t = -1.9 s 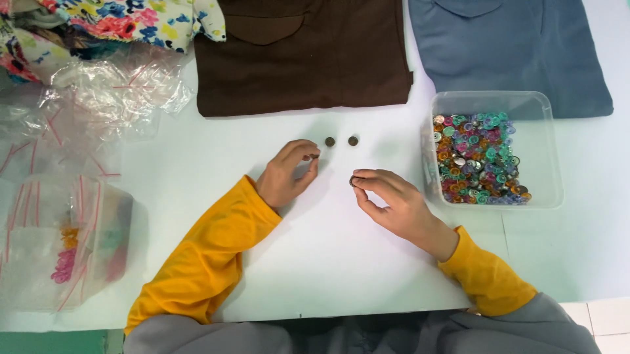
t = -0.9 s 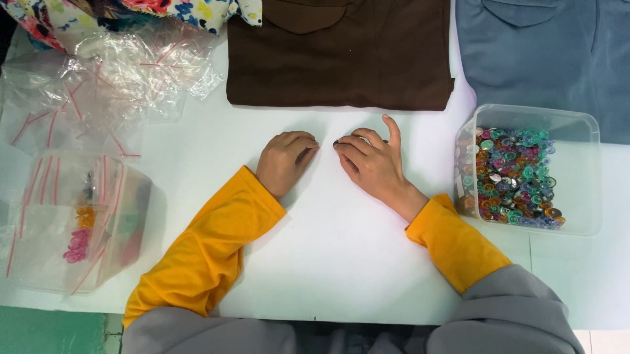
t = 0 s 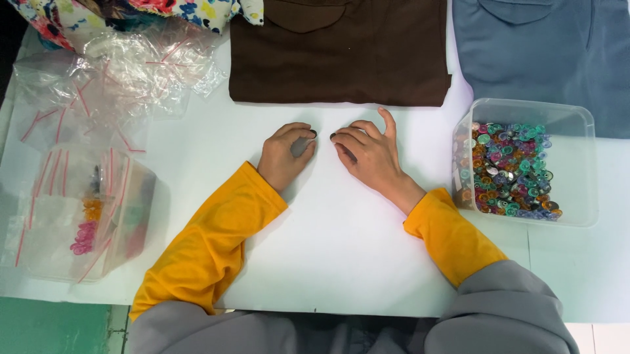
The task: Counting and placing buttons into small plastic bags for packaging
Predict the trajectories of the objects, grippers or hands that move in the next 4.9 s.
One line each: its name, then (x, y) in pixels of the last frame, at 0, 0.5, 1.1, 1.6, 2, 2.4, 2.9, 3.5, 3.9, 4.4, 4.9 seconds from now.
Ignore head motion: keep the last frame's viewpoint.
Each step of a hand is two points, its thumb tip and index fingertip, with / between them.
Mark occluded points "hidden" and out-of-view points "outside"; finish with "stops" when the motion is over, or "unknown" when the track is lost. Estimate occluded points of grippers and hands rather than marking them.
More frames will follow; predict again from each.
left hand: (313, 142)/(312, 137) (311, 143)/(312, 136) (359, 171)/(364, 163) (501, 162)/(502, 144) (483, 146)/(480, 148) (505, 157)/(510, 140) (523, 143)/(533, 140) (545, 158)/(540, 155) (523, 164)/(528, 148) (525, 162)/(534, 151) (518, 151)/(535, 137)
right hand: (336, 140)/(334, 141) (335, 139)/(336, 140) (390, 190)/(389, 185) (489, 190)/(499, 142) (498, 181)/(497, 153) (537, 164)/(539, 148) (562, 160)/(562, 140) (550, 175)/(544, 157) (554, 174)/(546, 153) (561, 164)/(548, 152) (542, 167)/(546, 146)

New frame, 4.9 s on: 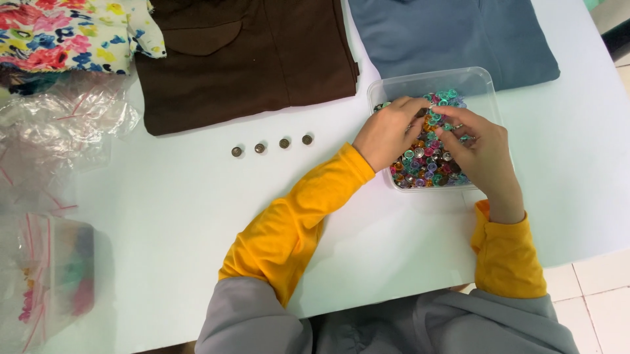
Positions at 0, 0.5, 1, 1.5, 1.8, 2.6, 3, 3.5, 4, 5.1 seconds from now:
round dark brown button: (422, 112) (348, 141) (281, 167) (283, 164) (285, 163) (284, 158) stops
round dark brown button: hidden hidden (306, 177) (312, 156) (312, 157) (310, 153) stops
left hand: (420, 120)/(431, 103) (399, 131)/(399, 129) (281, 172)/(274, 172) (289, 174)/(277, 181) (281, 172)/(281, 172) (281, 166)/(280, 162) (280, 165)/(281, 160) (283, 171)/(282, 163) (412, 159)/(413, 127) (408, 114)/(412, 115)
right hand: (440, 130)/(437, 110) (440, 114)/(444, 118) (302, 183)/(299, 182) (308, 160)/(304, 159) (305, 161)/(302, 159) (306, 158)/(303, 157) (306, 158)/(304, 155) (304, 172)/(302, 168) (433, 129)/(430, 102) (435, 117)/(429, 109)

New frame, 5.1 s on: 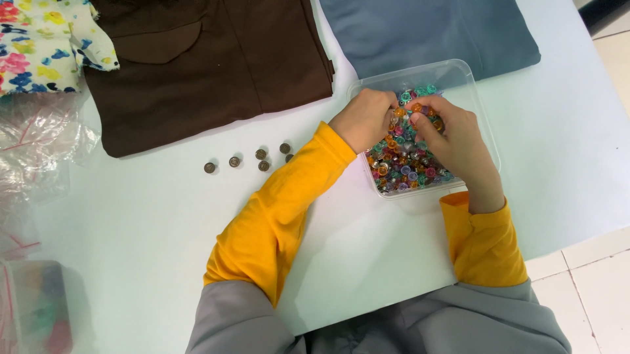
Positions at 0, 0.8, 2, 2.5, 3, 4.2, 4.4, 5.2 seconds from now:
left hand: (388, 111)/(392, 111) (382, 122)/(391, 115) (401, 116)/(404, 114) (391, 105)/(399, 102) (390, 110)/(395, 105) (389, 111)/(396, 102) (391, 102)/(402, 94) (223, 197)/(220, 194)
right hand: (415, 115)/(409, 107) (412, 137)/(405, 121) (409, 115)/(407, 122) (399, 141)/(394, 116) (396, 143)/(398, 122) (389, 138)/(389, 143) (395, 127)/(393, 130) (258, 207)/(267, 213)

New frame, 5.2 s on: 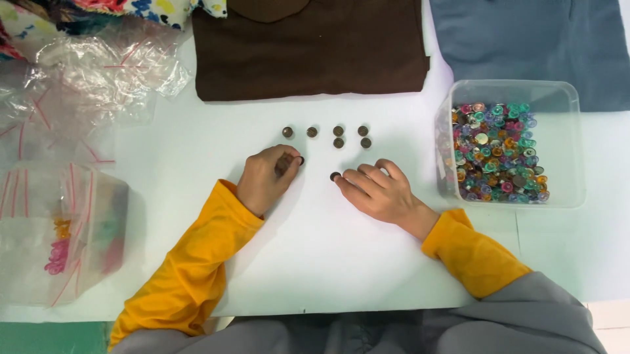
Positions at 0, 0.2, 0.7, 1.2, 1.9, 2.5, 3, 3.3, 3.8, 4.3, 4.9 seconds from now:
round dark brown button: (300, 159) (293, 153) (287, 148) stops
round dark brown button: (335, 176) (315, 155) (314, 146) stops
left hand: (297, 161)/(295, 157) (288, 152)/(287, 150) (283, 148)/(282, 143) (283, 148)/(282, 146) (289, 155)/(285, 148) (489, 175)/(497, 150) (469, 152)/(477, 132) (468, 143)/(472, 129) (504, 131)/(518, 107) (497, 153)/(509, 142) (493, 148)/(484, 154)
right hand: (338, 176)/(345, 184) (315, 156)/(320, 159) (319, 147)/(317, 151) (318, 149)/(317, 152) (322, 159)/(323, 155) (494, 183)/(511, 124) (480, 170)/(490, 132) (504, 153)/(503, 130) (534, 137)/(531, 116) (538, 164)/(546, 151) (511, 166)/(513, 153)

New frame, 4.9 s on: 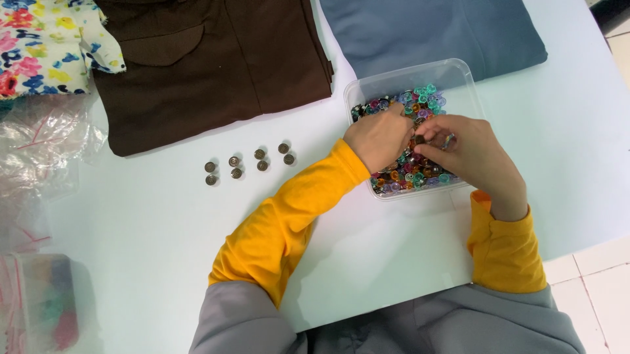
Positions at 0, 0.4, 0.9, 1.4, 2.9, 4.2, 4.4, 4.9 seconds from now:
round dark brown button: hidden hidden hidden (345, 137) (184, 176) stops
round dark brown button: (419, 140) (429, 116) (426, 111) (397, 144) hidden (181, 187) stops
small clear zip bag: hidden hidden hidden hidden hidden (60, 188) (66, 185) (76, 185)
left hand: (405, 134)/(401, 141) (403, 109)/(415, 96) (407, 114)/(412, 108) (340, 149)/(343, 139) (177, 193)/(172, 191) (91, 205)/(59, 192) (102, 200)/(72, 187) (98, 200)/(60, 195)
right hand: (419, 149)/(418, 137) (427, 123)/(428, 108) (427, 117)/(431, 110) (392, 151)/(394, 146) (174, 181)/(173, 183) (42, 208)/(39, 189) (52, 202)/(53, 183) (85, 199)/(79, 189)

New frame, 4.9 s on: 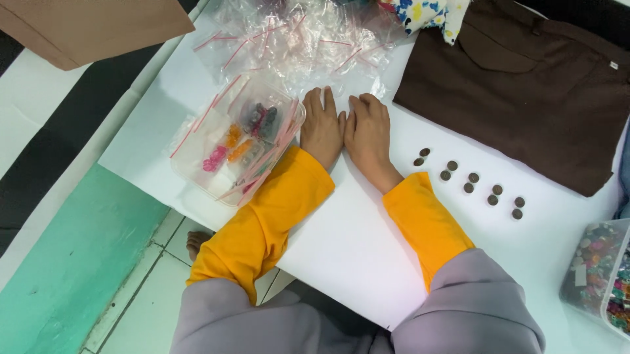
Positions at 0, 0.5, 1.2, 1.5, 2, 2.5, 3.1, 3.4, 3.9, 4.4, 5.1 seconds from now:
small clear zip bag: (349, 93) (376, 136) (432, 176) (419, 177) (425, 193) (440, 181) (438, 181) (438, 186) (439, 187) (430, 162) (413, 152)
left hand: (341, 113)/(327, 89) (378, 143)/(379, 132) (442, 188)/(440, 163) (429, 159)/(421, 143) (446, 183)/(441, 156) (453, 192)/(452, 143) (445, 194)/(455, 153) (442, 198)/(461, 161) (434, 190)/(462, 160) (443, 174)/(448, 140) (429, 164)/(432, 129)
right hand: (353, 111)/(351, 99) (385, 154)/(380, 143) (462, 189)/(468, 188) (441, 190)/(447, 182) (458, 184)/(451, 185) (462, 180)/(459, 178) (450, 187)/(458, 182) (440, 187)/(436, 187) (445, 189)/(430, 190) (471, 190)/(472, 171) (436, 193)/(428, 186)

